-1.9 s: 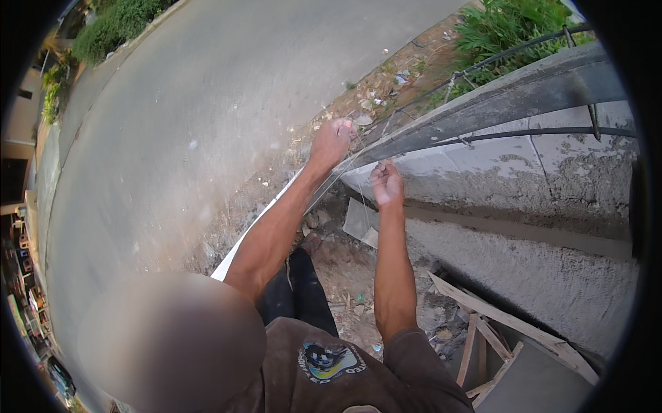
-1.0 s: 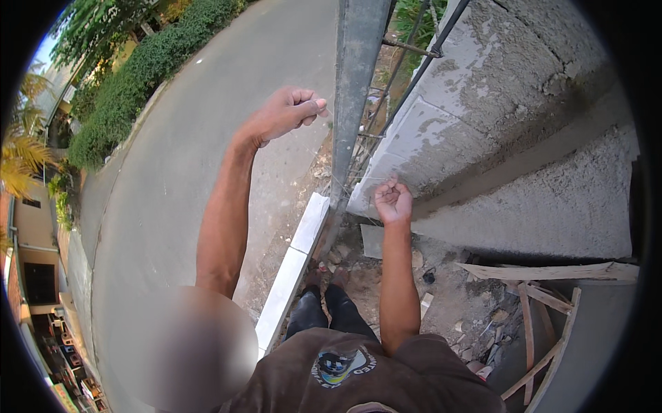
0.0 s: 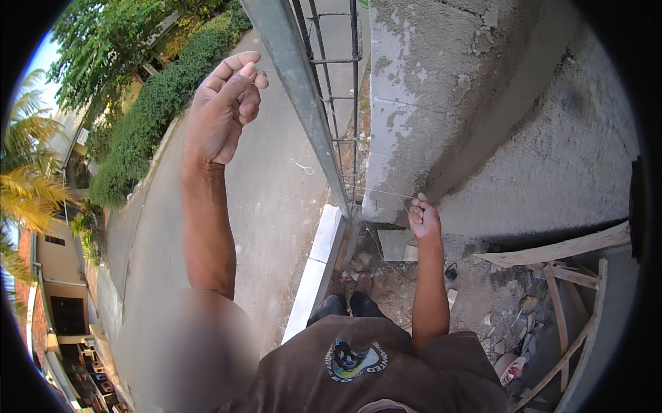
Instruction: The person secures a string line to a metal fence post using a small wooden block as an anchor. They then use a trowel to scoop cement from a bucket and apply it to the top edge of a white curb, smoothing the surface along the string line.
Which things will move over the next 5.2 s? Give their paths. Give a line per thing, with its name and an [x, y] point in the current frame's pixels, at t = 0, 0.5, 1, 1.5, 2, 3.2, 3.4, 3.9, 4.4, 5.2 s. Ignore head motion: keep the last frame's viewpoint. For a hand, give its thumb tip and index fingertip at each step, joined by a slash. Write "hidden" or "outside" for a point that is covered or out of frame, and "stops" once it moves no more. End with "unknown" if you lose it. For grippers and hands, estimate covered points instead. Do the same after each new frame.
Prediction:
thin white string line: [385, 193] [389, 203] [408, 173] [411, 174] [420, 176] [460, 143] [451, 146] [412, 191] [447, 179] [370, 162]
left hand: [249, 67]/[259, 55] [325, 135]/[344, 126] [319, 130]/[338, 119] [367, 188]/[375, 189] [357, 140]/[360, 134] [379, 38]/[391, 41] [379, 53]/[386, 53] [338, 168]/[357, 160] [368, 201]/[375, 201] [367, 214]/[366, 213]
right hand: [420, 201]/[418, 194] [426, 212]/[422, 204] [481, 230]/[479, 221] [498, 248]/[498, 239] [514, 263]/[516, 254] [511, 272]/[513, 264] [511, 272]/[513, 264] [514, 275]/[516, 267] [501, 282]/[500, 277] [353, 189]/[355, 182]

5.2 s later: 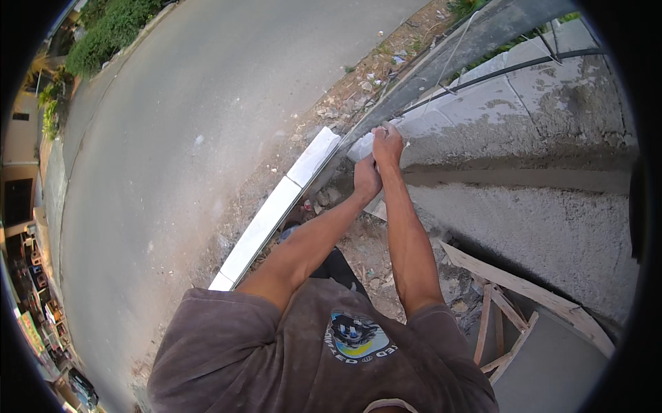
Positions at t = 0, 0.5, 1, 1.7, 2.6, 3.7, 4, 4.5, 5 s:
thin white string line: [412, 114] [374, 112] [382, 110] [371, 120] [371, 116] [354, 139] [362, 124] [346, 111] [355, 110]
left hand: [384, 162]/[381, 160] [356, 127]/[353, 122] [366, 116]/[364, 116] [358, 133]/[358, 135] [357, 127]/[358, 128] [354, 129]/[349, 135] [346, 116]/[339, 120] [349, 103]/[346, 103] [354, 104]/[350, 107]
right hand: [381, 130]/[383, 123] [387, 124]/[387, 127] [390, 127]/[392, 128] [387, 134]/[385, 132] [384, 147]/[382, 142] [350, 153]/[348, 146] [372, 136]/[374, 126] [354, 115]/[346, 114] [362, 116]/[354, 114]

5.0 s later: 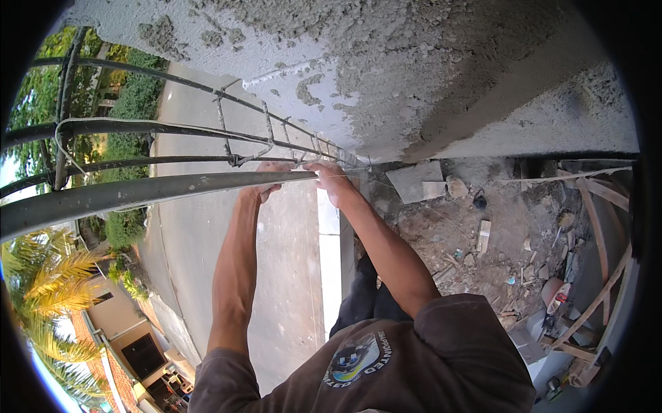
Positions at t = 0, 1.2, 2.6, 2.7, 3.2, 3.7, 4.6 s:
thin white string line: [298, 167] [316, 185] [289, 166] [290, 166] [293, 165] [293, 164] [305, 177]
left hand: [291, 165]/[290, 170] [309, 181]/[318, 179] [283, 155]/[283, 162] [284, 155]/[284, 162] [287, 152]/[285, 156] [290, 153]/[294, 154] [285, 171]/[286, 180]
right hand: [308, 165]/[303, 168] [320, 193]/[325, 191] [303, 163]/[305, 167] [301, 164]/[302, 170] [299, 166]/[299, 168] [298, 164]/[298, 168] [313, 160]/[308, 160]

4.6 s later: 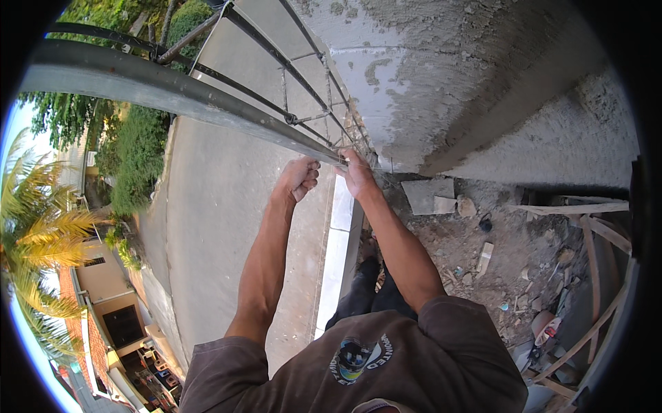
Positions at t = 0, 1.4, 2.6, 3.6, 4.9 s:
thin white string line: [333, 164] [335, 163] [349, 165] [354, 159] [386, 174]
left hand: [316, 154]/[316, 162] [310, 157]/[309, 154] [310, 133]/[309, 137] [313, 151]/[313, 152] [325, 163]/[328, 162]
right hand: [343, 150]/[338, 150] [356, 150]/[346, 148] [358, 151]/[359, 149] [364, 139]/[369, 146] [467, 200]/[448, 181]

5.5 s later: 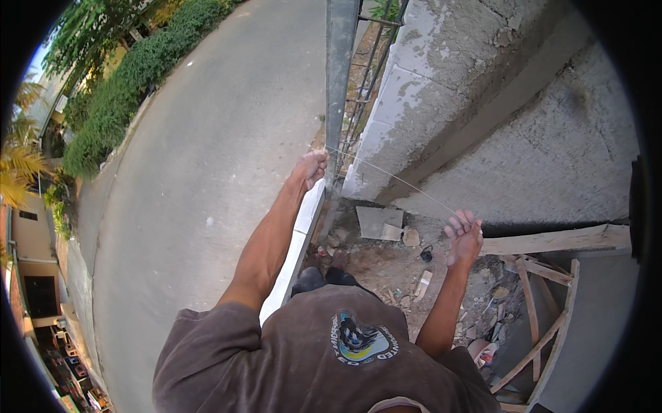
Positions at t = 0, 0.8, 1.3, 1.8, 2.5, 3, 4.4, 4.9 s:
thin white string line: [393, 177] [360, 228] [357, 176] [329, 156] [332, 148] [330, 151] [297, 117] [288, 145]
left hand: [325, 154]/[327, 155] [325, 154]/[328, 151] [324, 154]/[326, 153] [326, 156]/[329, 157] [325, 149]/[328, 153] [322, 149]/[324, 155] [271, 115]/[272, 122] [232, 177]/[237, 182]
right hand: [481, 222]/[468, 212] [426, 379]/[424, 380] [382, 189]/[380, 184] [332, 151]/[330, 155] [340, 146]/[336, 147] [336, 147]/[334, 151] [343, 140]/[339, 144] [346, 140]/[343, 145]

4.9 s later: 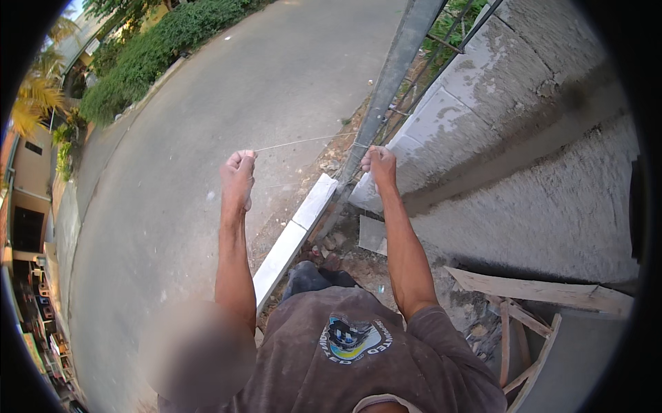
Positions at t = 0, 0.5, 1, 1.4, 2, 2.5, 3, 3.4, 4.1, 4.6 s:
thin white string line: [316, 138] [351, 147] [357, 144] stops
left hand: [254, 155]/[257, 161] [299, 239]/[296, 244] [350, 135]/[353, 141] [353, 117]/[349, 123] [355, 126]/[350, 132] [350, 140]/[345, 146] [349, 134]/[348, 141] [344, 139]/[344, 146] [354, 162]/[353, 168] [341, 168]/[343, 176]
right hand: [371, 147]/[366, 151] [342, 163]/[333, 161] [336, 162]/[330, 162] [370, 137]/[363, 139] [372, 150]/[365, 150] [354, 149]/[348, 147] [379, 141]/[374, 142] [380, 132]/[378, 132] [380, 130]/[376, 130] [392, 196]/[389, 195]

